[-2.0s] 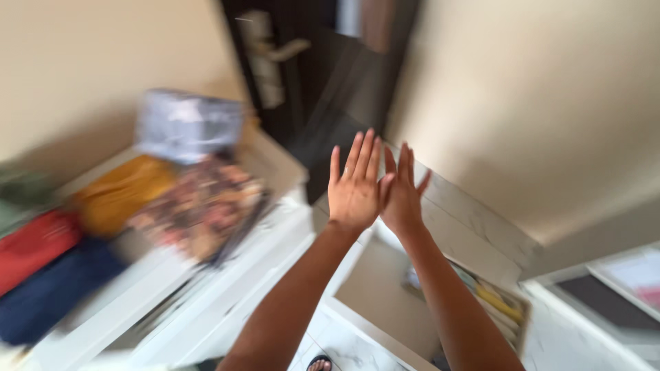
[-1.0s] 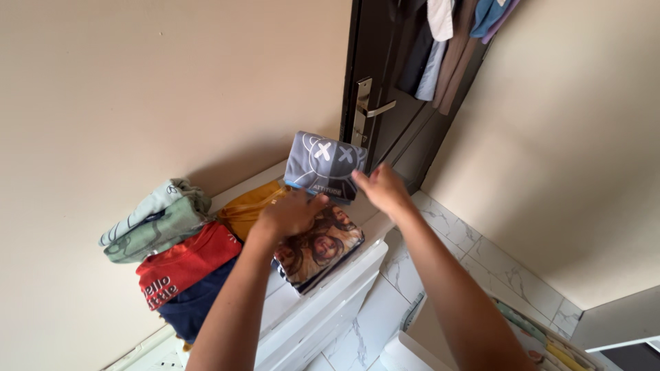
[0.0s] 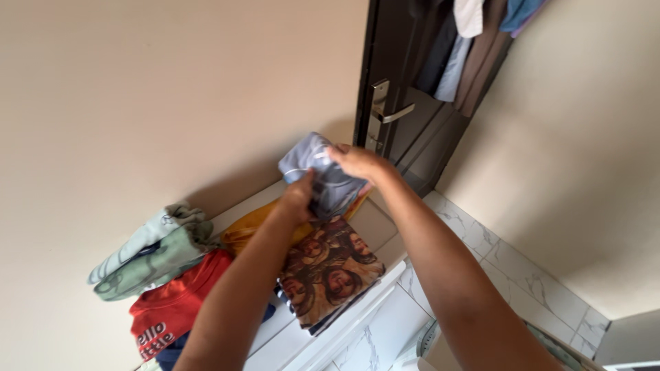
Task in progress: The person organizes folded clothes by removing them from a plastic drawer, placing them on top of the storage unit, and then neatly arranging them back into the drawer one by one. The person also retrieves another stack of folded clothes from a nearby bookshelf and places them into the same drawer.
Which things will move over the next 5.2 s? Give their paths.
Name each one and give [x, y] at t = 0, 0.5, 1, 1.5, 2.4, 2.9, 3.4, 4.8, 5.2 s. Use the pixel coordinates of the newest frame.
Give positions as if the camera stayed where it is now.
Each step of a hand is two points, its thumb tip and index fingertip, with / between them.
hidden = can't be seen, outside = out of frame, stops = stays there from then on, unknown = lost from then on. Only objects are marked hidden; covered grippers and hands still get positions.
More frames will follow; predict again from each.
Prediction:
gray X-eyed shirt bundled with blue shirt: [324, 177] [319, 178] [315, 167] [315, 165] [328, 163] [326, 154] [325, 186] hidden hidden
folded coral-orange shirt: hidden [351, 178] [346, 151] [349, 152] [366, 153] [366, 157] [438, 176] outside outside
folded bright yellow shirt: [357, 205] [363, 195] [362, 146] [364, 145] [382, 144] [380, 144] [473, 166] [507, 357] [502, 358]
left hand: [314, 167]/[317, 184] [301, 158]/[322, 178] [292, 146]/[327, 164] [291, 148]/[324, 162] [316, 150]/[335, 169] [313, 137]/[333, 149] [317, 172]/[310, 179] outside/[474, 339] outside/[466, 335]
right hand: [331, 151]/[337, 145] [344, 166]/[343, 176] [349, 163]/[359, 139] [342, 165]/[350, 137] [357, 167]/[379, 145] [363, 161]/[364, 152] [445, 179]/[436, 163] outside/[516, 361] outside/[506, 346]

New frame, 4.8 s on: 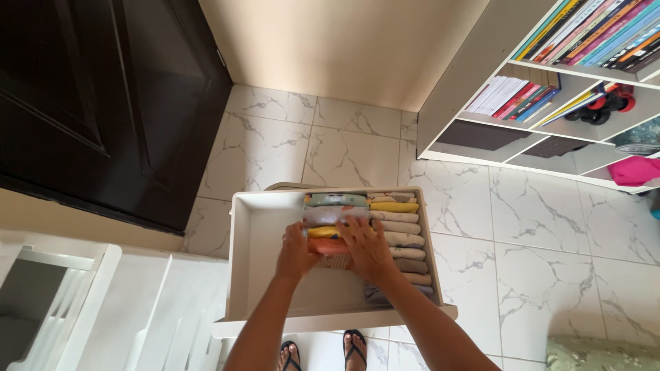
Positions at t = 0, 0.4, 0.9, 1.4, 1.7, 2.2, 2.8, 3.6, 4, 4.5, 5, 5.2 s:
folded coral-orange shirt: [328, 248] [330, 249] [332, 260] [332, 260] [332, 260] [332, 260] [332, 260] [332, 260] [332, 260] [335, 250] [341, 255] [328, 250]
folded bright yellow shirt: [323, 232] [323, 233] [333, 242] stops
folded mustard shirt with cartoon print: outside outside outside outside outside hidden [276, 184] [327, 273] [333, 274] [334, 264] [321, 283] [339, 286]
left hand: [321, 256]/[306, 226] [329, 258]/[307, 222] [236, 162]/[235, 134] outside outside outside [250, 184]/[246, 129] [312, 278]/[315, 263] [315, 278]/[316, 259] [312, 272]/[313, 255] [310, 257]/[323, 242] [309, 257]/[317, 241]
right hand: [349, 264]/[339, 222] [351, 242]/[324, 216] [233, 144]/[220, 87] outside outside outside [312, 187]/[306, 165] [347, 275]/[352, 272] [323, 311]/[320, 305] [332, 286]/[331, 276] [329, 281]/[328, 276] [349, 287]/[329, 258]

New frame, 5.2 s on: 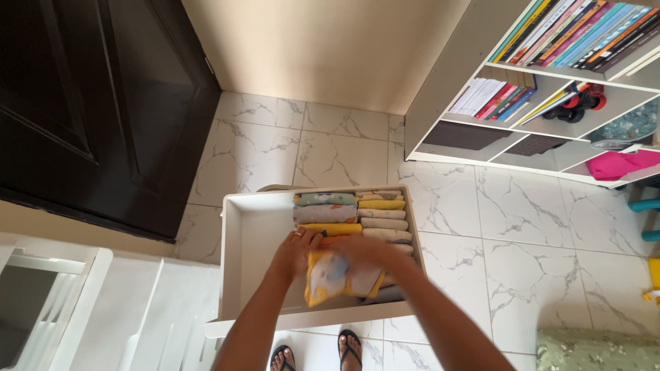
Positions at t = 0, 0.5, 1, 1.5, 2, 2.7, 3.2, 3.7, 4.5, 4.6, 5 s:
folded coral-orange shirt: [328, 241] [332, 296] [342, 269] [344, 264] [351, 268] [353, 256] [351, 254] [320, 258] stops
folded mustard shirt with cartoon print: [340, 276] [328, 249] [323, 244] [334, 245] [348, 247] [357, 244] [337, 242] stops
left hand: [309, 251]/[317, 236] [304, 297]/[319, 283] [322, 278]/[328, 259] [320, 276]/[326, 253] [342, 264]/[345, 248] [356, 250]/[351, 251] [335, 240]/[330, 224] [326, 241]/[321, 210] outside outside outside
right hand: [350, 278]/[330, 250] [334, 254]/[320, 234] [344, 254]/[325, 238] [326, 284]/[320, 277] [318, 281]/[316, 275] [319, 280]/[322, 275] [317, 263]/[324, 256] [331, 246]/[342, 241] outside outside outside

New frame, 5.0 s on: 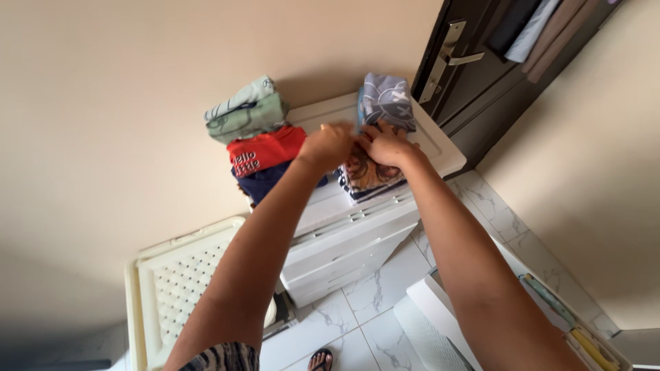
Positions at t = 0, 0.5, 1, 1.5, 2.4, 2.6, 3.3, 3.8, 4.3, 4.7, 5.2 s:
gray X-eyed shirt bundled with blue shirt: [387, 102] [373, 102] [479, 92] [575, 332] [490, 351] [490, 350] [488, 358] [525, 340] stops
folded coral-orange shirt: [490, 330] [490, 330] [490, 330] [490, 330] [496, 344] [511, 347] [509, 333] stops
folded stack with face-print shirt: [369, 169] [369, 169] [369, 169] [369, 169] [369, 169] [369, 169] [369, 169] [369, 169] [368, 152] [372, 121] [379, 104]
left hand: [348, 141]/[346, 128] [347, 153]/[340, 140] [471, 126]/[467, 103] [514, 283]/[508, 275] [453, 318]/[459, 326] [466, 331]/[466, 329] [460, 361]/[459, 337] [497, 266]/[491, 255] [368, 145]/[341, 133] [381, 126]/[344, 108] [278, 60]/[276, 65]
right hand: [358, 139]/[363, 124] [382, 113]/[390, 120] [471, 121]/[474, 106] [566, 350]/[560, 321] outside/[471, 338] [474, 370]/[476, 339] outside/[486, 357] [508, 261]/[515, 249] [373, 136]/[377, 142] [387, 110]/[395, 119] [319, 82]/[322, 59]

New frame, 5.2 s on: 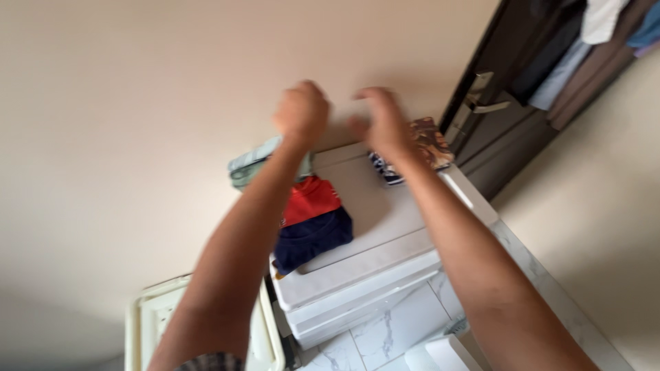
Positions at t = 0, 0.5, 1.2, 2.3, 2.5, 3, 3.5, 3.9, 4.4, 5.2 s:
sage green cartoon shirt: [253, 175] [253, 175] [378, 186] [421, 199] [424, 194] [436, 174] [442, 199] [411, 209] [392, 215] [390, 212]
folded pale mint shirt: [254, 156] [254, 156] [397, 158] [557, 169] [518, 188] [579, 201] stops
left hand: [315, 98]/[312, 102] [241, 138]/[241, 129] [331, 154]/[379, 134] [411, 184]/[428, 178] [407, 178]/[431, 169] [424, 156]/[442, 150] [438, 185]/[404, 188] [401, 203]/[386, 196] [363, 215]/[337, 188] [380, 203]/[370, 198]
right hand: [356, 122]/[361, 100] [295, 172]/[287, 143] [403, 171]/[417, 145] [505, 153]/[506, 157] [461, 179]/[465, 179] [488, 188]/[497, 180] [471, 206]/[481, 197] [447, 185]/[455, 176] [438, 188]/[459, 182] [434, 195]/[433, 179]

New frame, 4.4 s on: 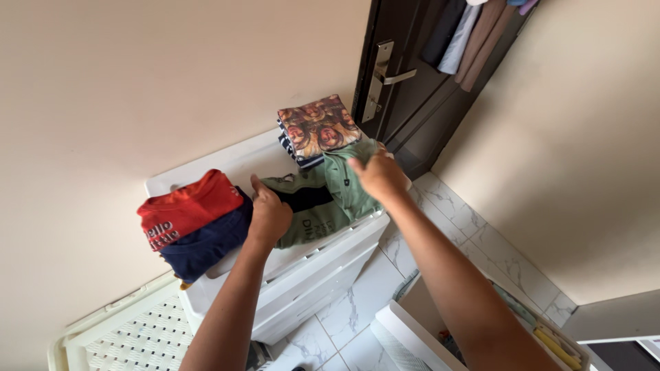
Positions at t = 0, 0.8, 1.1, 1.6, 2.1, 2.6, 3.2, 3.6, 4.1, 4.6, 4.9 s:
sage green cartoon shirt: [318, 198] [316, 196] [318, 198] [305, 203] [320, 193] [295, 188] [296, 208] [308, 185] [332, 183] [441, 223] [472, 227]
folded pale mint shirt: [384, 155] [384, 155] [384, 155] [384, 155] [384, 155] [384, 155] [384, 155] [384, 155] [392, 180] [567, 234] [627, 259]
left hand: [285, 204]/[253, 180] [298, 189]/[287, 185] [285, 194]/[290, 176] [343, 187]/[324, 167] [316, 171]/[317, 178] [287, 181]/[280, 163] [288, 193]/[278, 173] [277, 174]/[293, 178] [297, 173]/[336, 172] [444, 204]/[482, 215] [483, 211]/[526, 227]
right hand: [351, 165]/[374, 157] [352, 173]/[349, 156] [354, 179]/[342, 163] [347, 169]/[359, 155] [340, 191]/[352, 182] [295, 227]/[281, 210] [293, 200]/[293, 199] [330, 177]/[324, 174] [387, 184]/[399, 187] [484, 243]/[515, 248] [546, 277]/[558, 275]

